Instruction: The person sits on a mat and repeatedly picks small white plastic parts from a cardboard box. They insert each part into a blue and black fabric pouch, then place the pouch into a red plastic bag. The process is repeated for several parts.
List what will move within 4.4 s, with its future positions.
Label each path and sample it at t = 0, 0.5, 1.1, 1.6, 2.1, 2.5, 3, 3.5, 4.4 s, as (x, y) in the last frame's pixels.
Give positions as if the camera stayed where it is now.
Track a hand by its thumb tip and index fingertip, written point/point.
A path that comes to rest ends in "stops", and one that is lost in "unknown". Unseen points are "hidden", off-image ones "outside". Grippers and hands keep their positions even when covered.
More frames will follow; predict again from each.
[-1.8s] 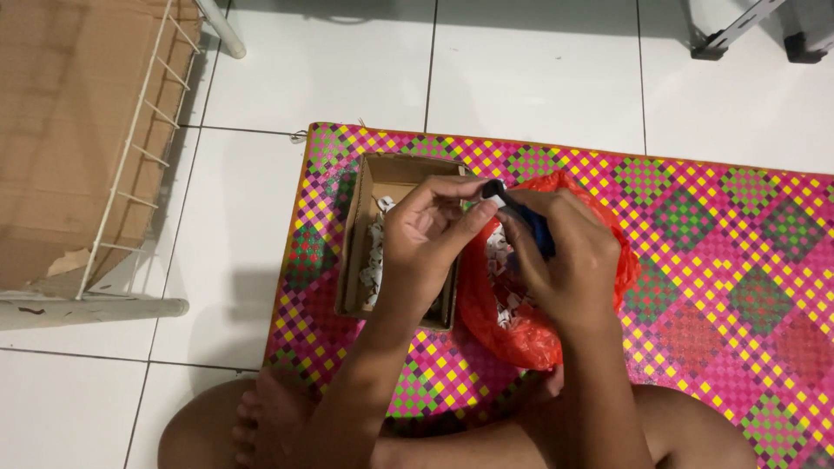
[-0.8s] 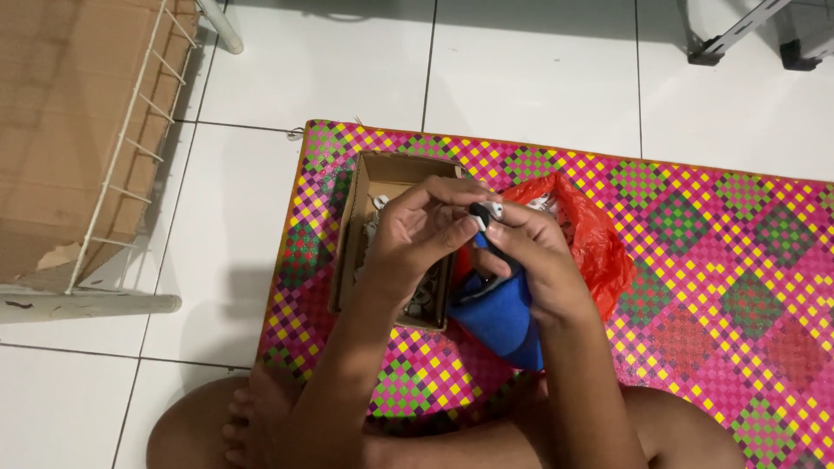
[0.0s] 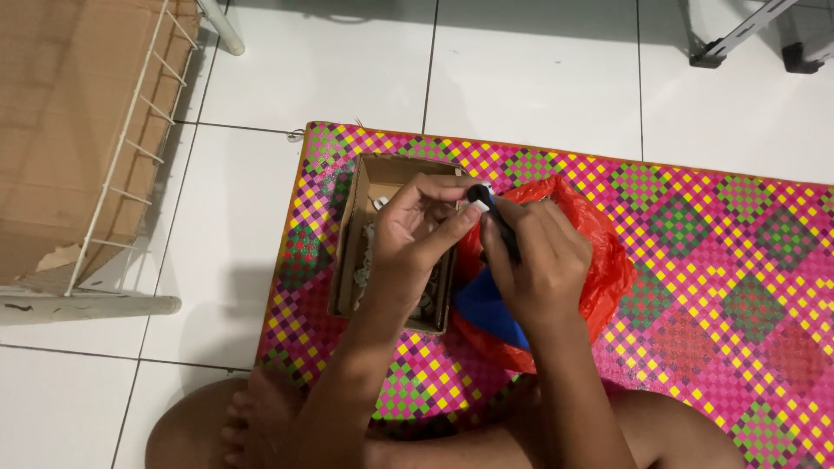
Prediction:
left hand: (480, 215)/(464, 201) (469, 218)/(467, 200) (464, 209)/(458, 199) (475, 207)/(460, 197) (467, 209)/(458, 196) (464, 214)/(461, 201) (463, 207)/(457, 197) stops
right hand: (486, 210)/(493, 208) (485, 218)/(470, 222) (475, 211)/(468, 226) (479, 207)/(488, 206) (473, 210)/(470, 226) (479, 224)/(461, 233) (473, 212)/(473, 238) (477, 204)/(485, 213) (476, 211)/(463, 228)

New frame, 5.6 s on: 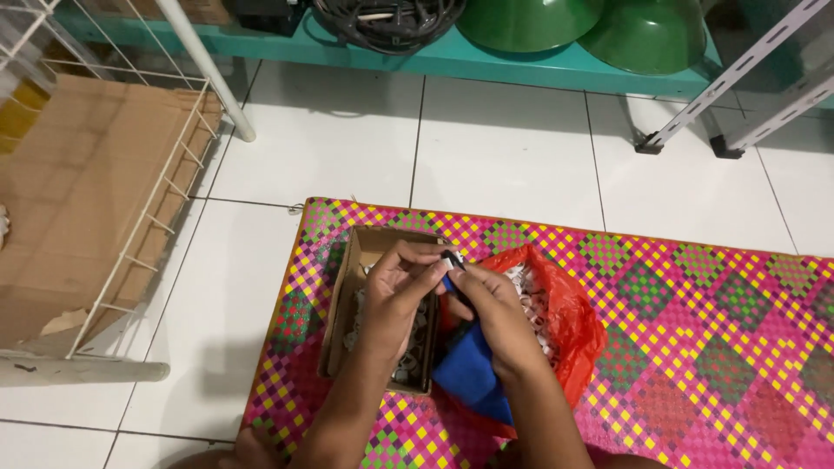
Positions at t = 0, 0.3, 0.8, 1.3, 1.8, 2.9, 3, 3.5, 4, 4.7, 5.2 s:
left hand: (442, 266)/(432, 264) (442, 266)/(433, 265) (445, 265)/(436, 261) (428, 250)/(434, 229) (428, 250)/(436, 236) (429, 252)/(440, 242) (429, 252)/(439, 242) (432, 256)/(442, 246) stops
right hand: (451, 268)/(453, 298) (451, 274)/(457, 291) (454, 273)/(458, 281) (467, 267)/(464, 268) (452, 276)/(456, 276) (460, 276)/(463, 272) stops

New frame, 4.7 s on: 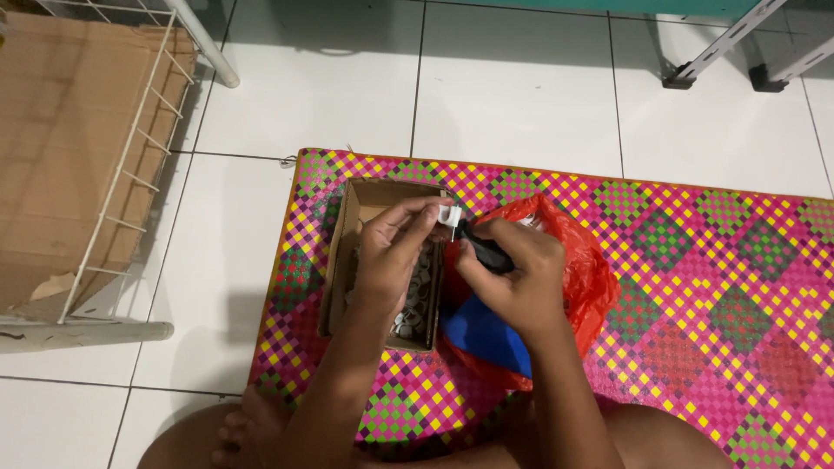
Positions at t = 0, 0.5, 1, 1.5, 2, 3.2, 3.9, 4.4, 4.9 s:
blue and black fabric pouch: (482, 326) (478, 324) (481, 322) (483, 320) (483, 321) (487, 321) (557, 294) (723, 293) (711, 330)
small white plastic clip: (450, 215) (454, 208) (461, 212) (461, 209) (459, 225) (457, 220) (414, 243) hidden hidden
left hand: (435, 209)/(446, 198) (436, 211)/(444, 199) (448, 217)/(451, 208) (453, 225)/(452, 218) (463, 233)/(463, 218) (458, 222)/(454, 204) (413, 251)/(412, 230) (503, 304)/(524, 280) (511, 319)/(516, 309)
right hand: (463, 241)/(472, 240) (461, 235)/(473, 235) (475, 227)/(482, 226) (482, 223)/(479, 232) (475, 229)/(478, 236) (475, 228)/(481, 233) (655, 207)/(648, 211) outside outside

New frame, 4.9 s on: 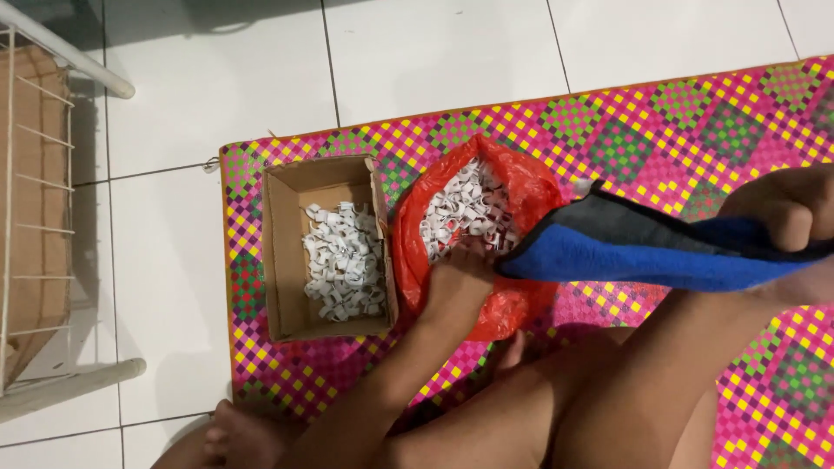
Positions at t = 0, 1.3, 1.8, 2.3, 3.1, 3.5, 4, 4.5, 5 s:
blue and black fabric pouch: (652, 250) hidden (576, 285) (425, 284) (398, 286) (416, 285) (423, 288) (406, 287) (400, 299)
small white plastic clip: hidden (505, 241) (438, 216) (362, 199) (360, 199) (358, 193) (362, 200) (365, 191) (375, 190)
left hand: (477, 273)/(479, 262) (506, 252)/(493, 245) (446, 229)/(432, 226) (371, 214)/(345, 210) (366, 215)/(348, 201) (354, 206)/(355, 195) (360, 218)/(356, 182) (364, 198)/(357, 182) (365, 196)/(356, 195)

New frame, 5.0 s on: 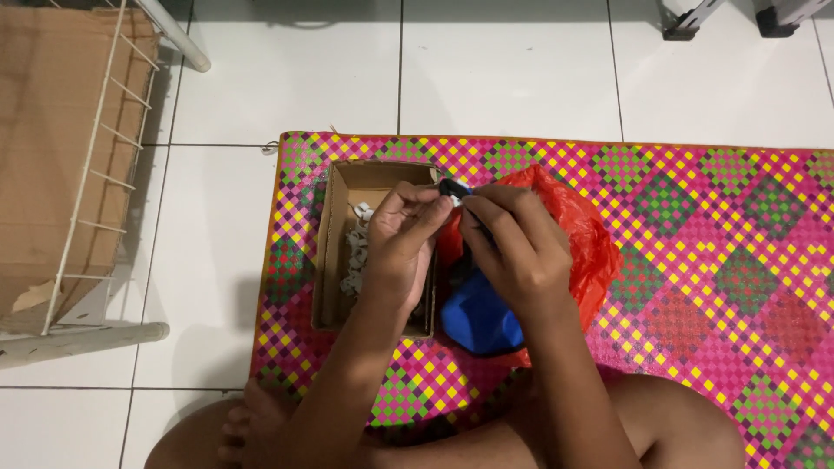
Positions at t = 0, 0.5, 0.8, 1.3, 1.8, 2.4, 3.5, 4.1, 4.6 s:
blue and black fabric pouch: (478, 305) (475, 294) (474, 295) (464, 297) (465, 446) outside outside (465, 443) outside
small white plastic clip: (455, 198) (444, 197) (450, 199) (445, 194) (430, 285) (409, 418) (449, 381) (448, 386) (441, 408)
left hand: (445, 202)/(434, 199) (433, 193)/(416, 200) (440, 194)/(420, 203) (436, 191)/(422, 200) (421, 304)/(405, 287) (396, 423)/(383, 415) (441, 394)/(431, 384) (438, 400)/(430, 369) (443, 427)/(439, 369)
right hand: (465, 205)/(464, 202) (459, 204)/(458, 196) (463, 208)/(464, 204) (446, 199)/(461, 196) (431, 333)/(450, 332) (419, 455)/(437, 457) (454, 422)/(467, 427) (464, 392)/(466, 382) (458, 428)/(476, 428)

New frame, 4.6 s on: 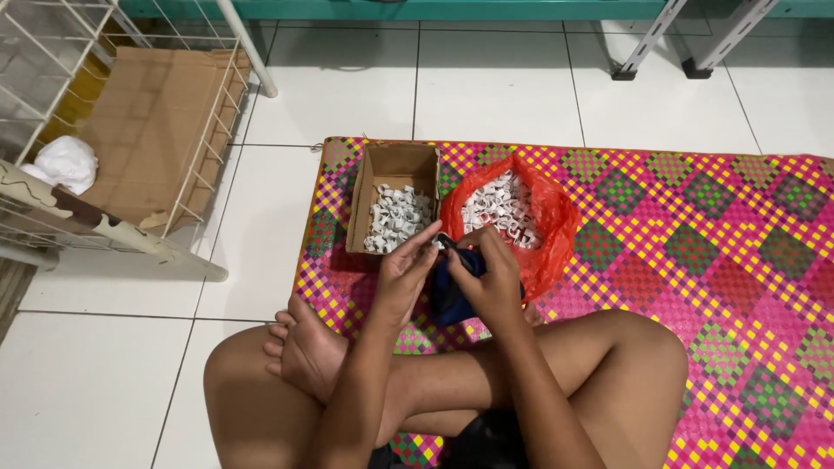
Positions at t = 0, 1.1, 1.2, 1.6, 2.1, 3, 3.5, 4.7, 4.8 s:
left hand: (439, 251)/(437, 222) (432, 250)/(427, 228) (433, 252)/(427, 229) (434, 253)/(426, 235) (440, 251)/(430, 233) (435, 252)/(425, 239) (441, 245)/(436, 228) (436, 244)/(430, 236) (438, 245)/(431, 237)
right hand: (448, 251)/(460, 247) (441, 254)/(444, 246) (441, 253)/(443, 245) (441, 253)/(443, 245) (444, 252)/(447, 245) (441, 256)/(444, 249) (453, 245)/(454, 240) stops

